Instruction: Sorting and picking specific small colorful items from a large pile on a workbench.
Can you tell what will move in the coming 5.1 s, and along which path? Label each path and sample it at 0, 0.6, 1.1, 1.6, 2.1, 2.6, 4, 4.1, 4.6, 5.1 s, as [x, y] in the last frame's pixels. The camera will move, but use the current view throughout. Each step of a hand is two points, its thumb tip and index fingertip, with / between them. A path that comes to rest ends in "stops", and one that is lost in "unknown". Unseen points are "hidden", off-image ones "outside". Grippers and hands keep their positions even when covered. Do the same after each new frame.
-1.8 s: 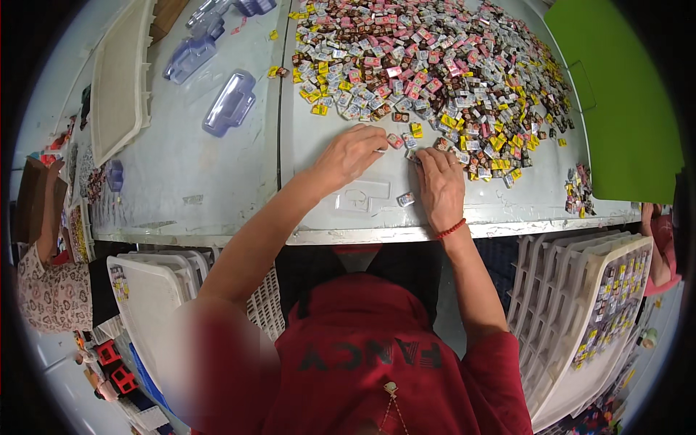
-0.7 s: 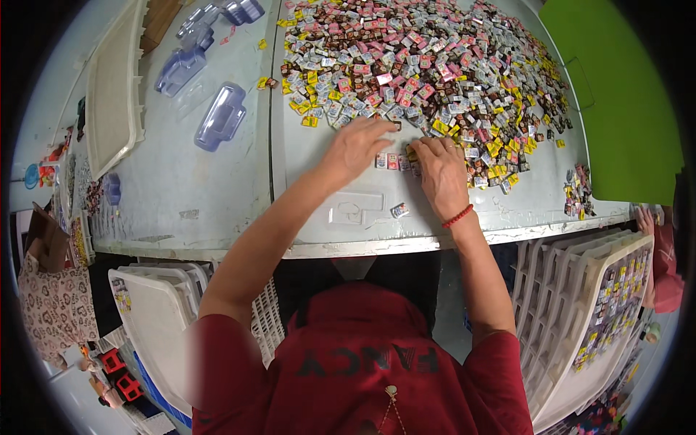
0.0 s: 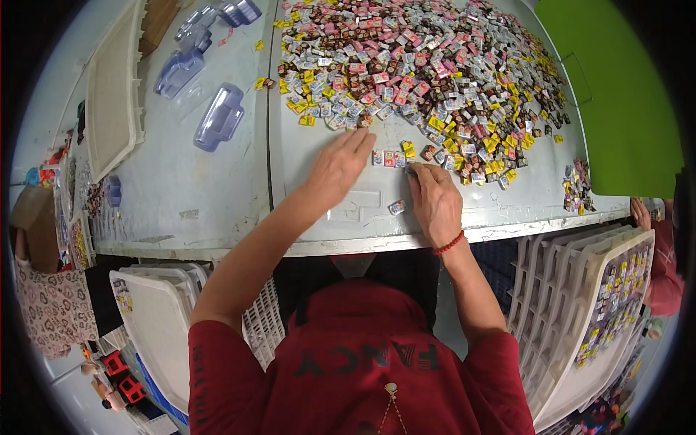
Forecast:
small brown packet: [365, 122] [365, 158] stops
small black packet: hidden hidden hidden hidden [499, 131] [494, 157] [447, 189] [446, 188] [449, 186] [424, 179]
small white and blue packet: hidden hidden hidden hidden hidden hidden hidden hidden [418, 111] [350, 154]
left hand: [359, 156]/[369, 137] [368, 162]/[371, 142] [374, 124]/[375, 114] [357, 131]/[358, 122] [410, 113]/[412, 109] [472, 107]/[472, 102] [494, 124]/[497, 118] [498, 119]/[498, 112] [408, 102]/[414, 100] [347, 147]/[351, 136]
right hand: [415, 177]/[416, 164] [419, 154]/[413, 141] [462, 179]/[464, 171] [506, 160]/[511, 152] [500, 136]/[502, 126] [493, 167]/[500, 149] [444, 198]/[453, 183] [443, 198]/[452, 183] [448, 195]/[454, 182] [423, 186]/[427, 172]

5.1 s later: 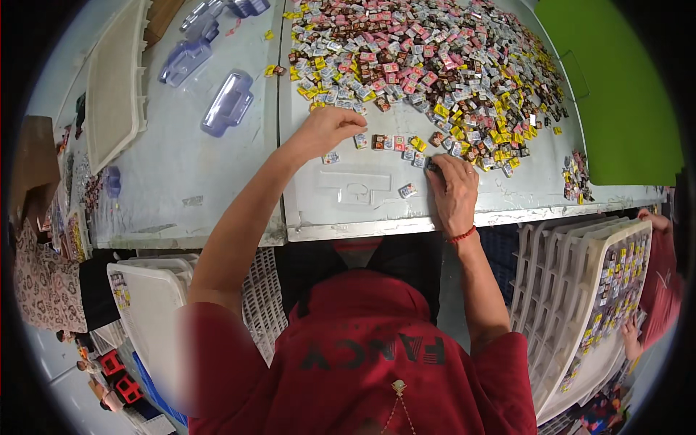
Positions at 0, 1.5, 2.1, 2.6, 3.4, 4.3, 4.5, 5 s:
small brown packet: [378, 141] [373, 139] [373, 141] [360, 144] hidden hidden hidden hidden
small pink packet: [399, 142] [393, 143] [393, 146] [381, 148] hidden hidden [331, 181] [345, 178]
small white packet: [389, 142] [384, 140] [383, 143] [371, 145] hidden [348, 178] [348, 178] [356, 178]
small white packet: [409, 153] [403, 147] [401, 149] [392, 151] [357, 179] [359, 177] [359, 177] [366, 176]
small white packet: [419, 160] hidden [410, 151] hidden hidden [369, 176] [369, 176] [376, 176]
small black packet: [432, 165] hidden hidden hidden hidden [381, 177] [383, 177] [386, 173]
small white and blue packet: [360, 140] [361, 140] [362, 142] [351, 147] [329, 156] stops
left hand: [357, 133]/[360, 123] [374, 156]/[381, 130] [373, 154]/[383, 131] [363, 154]/[371, 136] [341, 191]/[347, 176] [334, 192]/[333, 180] [328, 193]/[326, 183] [340, 189]/[340, 178]
right hand: [431, 172]/[435, 159] [407, 157]/[412, 133] [405, 158]/[408, 137] [399, 158]/[398, 140] [370, 189]/[369, 172] [383, 188]/[381, 179] stops

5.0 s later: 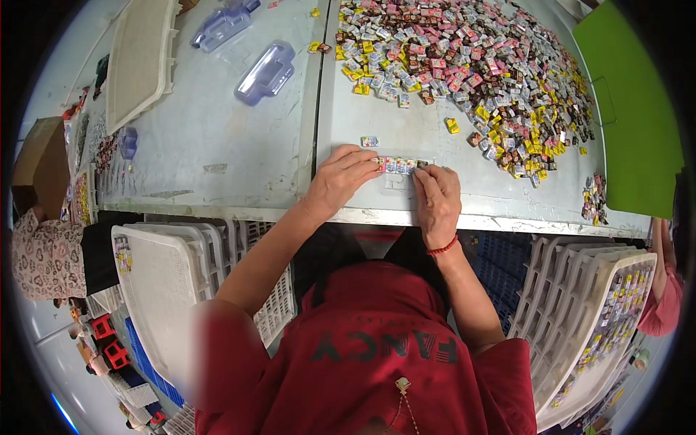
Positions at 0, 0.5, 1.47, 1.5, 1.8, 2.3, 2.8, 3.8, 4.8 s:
small yellow packet: [451, 125] [451, 125] [451, 125] [451, 125] [451, 125] [454, 130] [421, 165] [410, 166] [404, 162]
small white packet: [411, 166] [411, 165] [411, 165] [411, 165] [413, 166] [473, 160] [477, 165] [456, 159] hidden
left hand: [372, 175]/[375, 163] [367, 173]/[368, 163] [402, 198]/[404, 154] [401, 198]/[403, 153] [401, 197]/[403, 152] [447, 143]/[447, 126] [416, 165]/[418, 154] [419, 173]/[416, 162] [380, 168]/[381, 158]
right hand: [419, 177]/[421, 172] [421, 178]/[427, 167] [428, 180]/[430, 163] [425, 178]/[427, 160] [413, 172]/[416, 157] [463, 164]/[466, 153] [470, 170]/[471, 155] [459, 166]/[461, 153] [430, 109]/[433, 99]

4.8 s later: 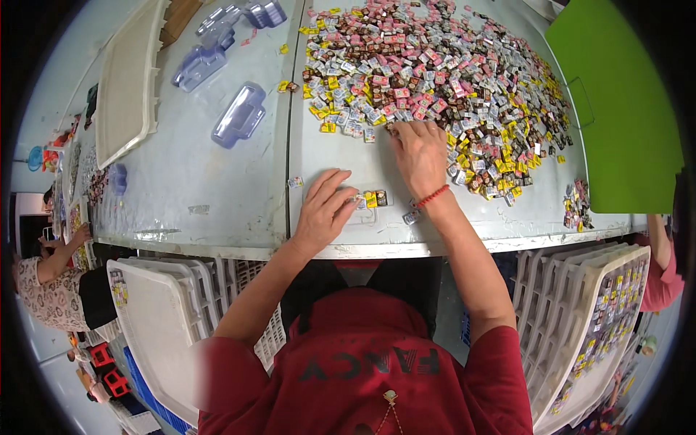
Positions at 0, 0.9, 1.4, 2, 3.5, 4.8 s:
left hand: [352, 203]/[351, 193] [335, 197]/[336, 188] [294, 188]/[293, 175] [378, 228]/[382, 198] [369, 225]/[373, 198] [417, 135]/[416, 121]
right hand: [397, 140]/[399, 130] [388, 141]/[391, 138] [381, 120]/[391, 113] [384, 132]/[390, 122] [388, 208]/[387, 195] [452, 140]/[454, 130]

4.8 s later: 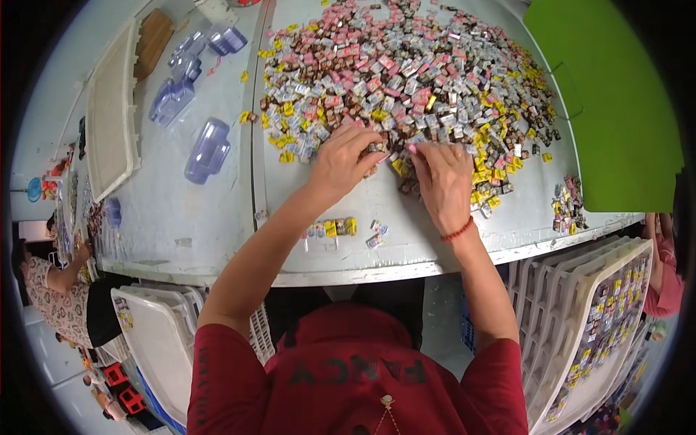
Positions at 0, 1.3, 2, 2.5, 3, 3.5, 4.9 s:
small black packet: [375, 148] [368, 194] [373, 194] [377, 194] [373, 189] [325, 238] [330, 239]
small pink packet: [412, 149] hidden [388, 199] [386, 196] [386, 196] [333, 242] [337, 242]
small brown packet: hidden [368, 174] [363, 198] [365, 195] hidden hidden hidden
left hand: [379, 154]/[376, 139] [364, 178]/[367, 168] [366, 207]/[370, 191] [367, 205]/[372, 188] [367, 200]/[368, 188] [318, 248]/[319, 236] [336, 255]/[326, 222]
right hand: [416, 156]/[416, 144] [400, 205]/[403, 189] [397, 209]/[398, 193] [394, 204]/[393, 193] [390, 201]/[389, 193] [337, 244]/[335, 237] [344, 234]/[341, 225]

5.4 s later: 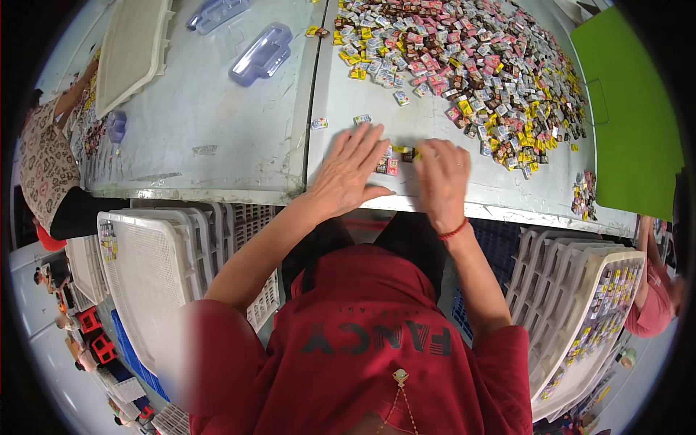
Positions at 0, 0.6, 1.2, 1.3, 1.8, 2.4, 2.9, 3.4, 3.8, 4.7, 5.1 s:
clear plastic blister tray: [387, 159] [387, 159] [387, 159] [387, 159] [380, 156] [276, 152] [211, 133] [198, 136] stops
clear plastic blister tray: hidden hidden hidden hidden hidden hidden hidden [267, 46] [269, 46] [369, 153] [374, 156]
small yellow packet: [399, 151] [399, 151] [399, 151] [399, 151] [393, 152] [287, 147] [216, 126] [206, 129] stops
small brown packet: hidden hidden hidden hidden [349, 146] [247, 150] [193, 134] [185, 139] stops
small pink packet: hidden hidden hidden hidden [360, 147] [259, 148] [201, 131] [190, 136] stops
small white packet: hidden hidden hidden hidden [371, 148] [269, 148] [206, 130] [195, 134] stops
small white packet: [385, 150] [385, 150] [385, 150] [385, 150] [381, 150] [279, 146] [210, 128] [200, 131] stops
small black packet: [408, 154] hidden hidden hidden [403, 153] [298, 146] [224, 123] [211, 126] stops
small yellow packet: [418, 156] hidden hidden hidden [413, 154] [307, 145] [230, 120] [216, 124] stops
small black packet: [382, 166] hidden hidden hidden [379, 166] [276, 161] [209, 141] [199, 144] stops
small pink packet: [393, 167] [393, 167] [393, 167] [393, 167] [389, 167] [286, 162] [215, 139] [205, 142] stops
small brown packet: hidden hidden hidden hidden [368, 164] [265, 161] [202, 143] [194, 146] stops
small white and blue packet: [319, 123] [319, 123] [319, 123] [319, 123] [319, 123] [319, 123] [319, 123] [343, 120] [361, 119] [396, 109] hidden
left hand: [382, 188]/[383, 143] [381, 163]/[382, 136] [382, 164]/[383, 139] [380, 163]/[381, 138] [345, 143]/[344, 133] [254, 136]/[258, 131] [189, 126]/[183, 127] [282, 64]/[273, 61] [276, 55]/[269, 54] [384, 178]/[386, 160] [353, 84]/[352, 62]
right hand: [420, 163]/[422, 147] [403, 153]/[404, 140] [405, 149]/[406, 145] [410, 149]/[411, 144] [425, 152]/[428, 146] [409, 154]/[410, 147] [425, 146]/[428, 133] [354, 140]/[354, 109] [363, 155]/[368, 124] [436, 122]/[434, 99] [364, 93]/[365, 72]

